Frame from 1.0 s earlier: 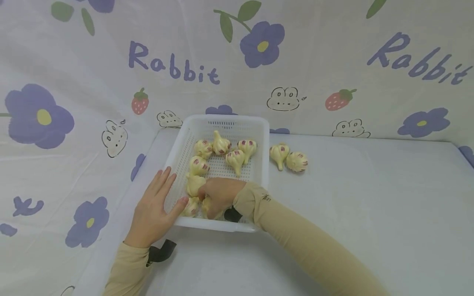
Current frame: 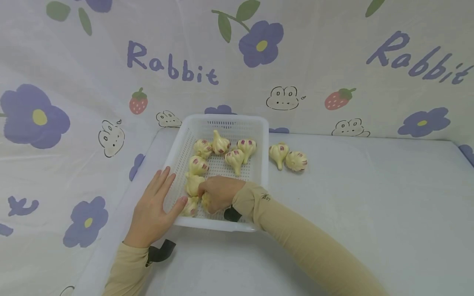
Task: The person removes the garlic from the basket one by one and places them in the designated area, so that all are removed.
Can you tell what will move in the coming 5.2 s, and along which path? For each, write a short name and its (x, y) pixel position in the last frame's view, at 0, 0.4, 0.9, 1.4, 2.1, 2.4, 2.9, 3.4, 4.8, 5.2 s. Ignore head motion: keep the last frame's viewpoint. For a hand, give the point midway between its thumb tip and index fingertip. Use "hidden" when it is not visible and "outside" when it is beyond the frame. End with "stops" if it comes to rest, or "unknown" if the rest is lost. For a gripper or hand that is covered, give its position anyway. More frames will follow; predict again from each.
garlic bulb: (210, 202) (208, 200) (206, 194) (207, 182) (231, 161) (248, 156) (278, 152) (302, 149) (320, 154) (319, 158)
right hand: (213, 199) (211, 196) (209, 191) (212, 179) (232, 161) (248, 154) (275, 151) (295, 149) (313, 153) (311, 156)

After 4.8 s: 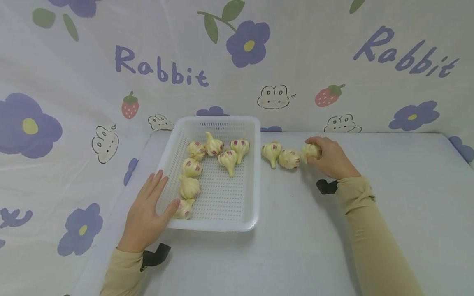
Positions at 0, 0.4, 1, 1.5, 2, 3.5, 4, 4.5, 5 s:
right hand: (305, 150) (304, 153) (302, 155) (302, 154) (303, 149) (266, 153) (236, 161) (210, 172) (196, 180)

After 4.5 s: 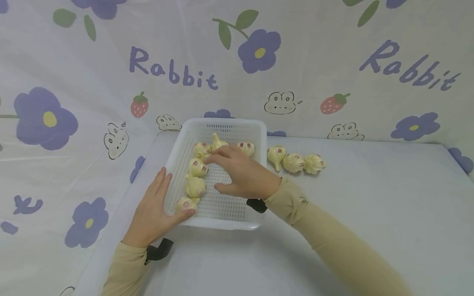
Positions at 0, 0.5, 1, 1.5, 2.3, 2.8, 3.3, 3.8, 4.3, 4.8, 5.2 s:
garlic bulb: (187, 206) (187, 206) (187, 206) (187, 206) (186, 207) (188, 206) (190, 205) (191, 195) (198, 179) (213, 166) (233, 159)
right hand: (217, 171) (203, 179) (194, 193) (188, 201) (191, 207) (193, 206) (195, 204) (195, 194) (200, 180) (215, 166) (233, 159)

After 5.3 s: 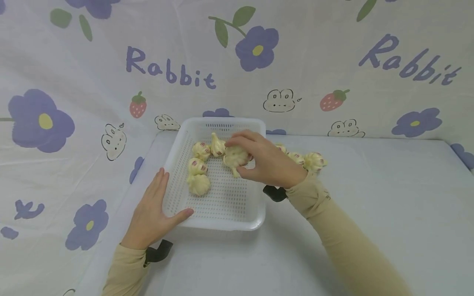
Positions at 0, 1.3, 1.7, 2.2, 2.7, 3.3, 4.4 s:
garlic bulb: (236, 157) (310, 149) (325, 150) (333, 153) (333, 158) (330, 164) (328, 163)
right hand: (236, 157) (302, 148) (316, 147) (323, 150) (324, 155) (320, 160) (319, 158)

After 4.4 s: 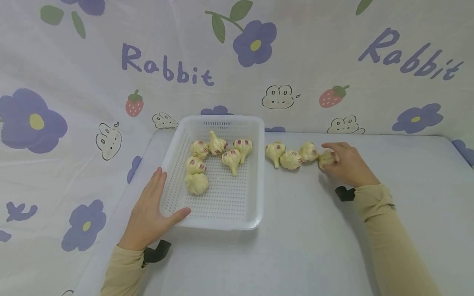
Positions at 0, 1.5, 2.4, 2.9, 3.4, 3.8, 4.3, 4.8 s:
right hand: (319, 156) (276, 147) (214, 164) (197, 176) (194, 180) (196, 184) (200, 187) (200, 187)

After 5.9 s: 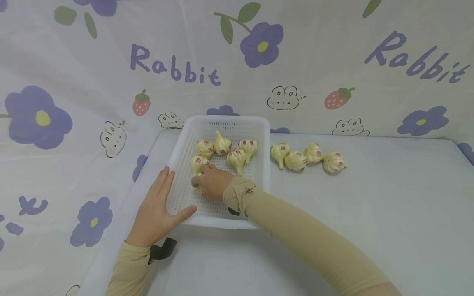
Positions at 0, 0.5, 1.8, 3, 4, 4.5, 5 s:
garlic bulb: (201, 186) (201, 184) (196, 166) (238, 148) (284, 150) (283, 158) (279, 166)
right hand: (207, 186) (207, 186) (199, 168) (239, 150) (278, 149) (277, 158) (274, 164)

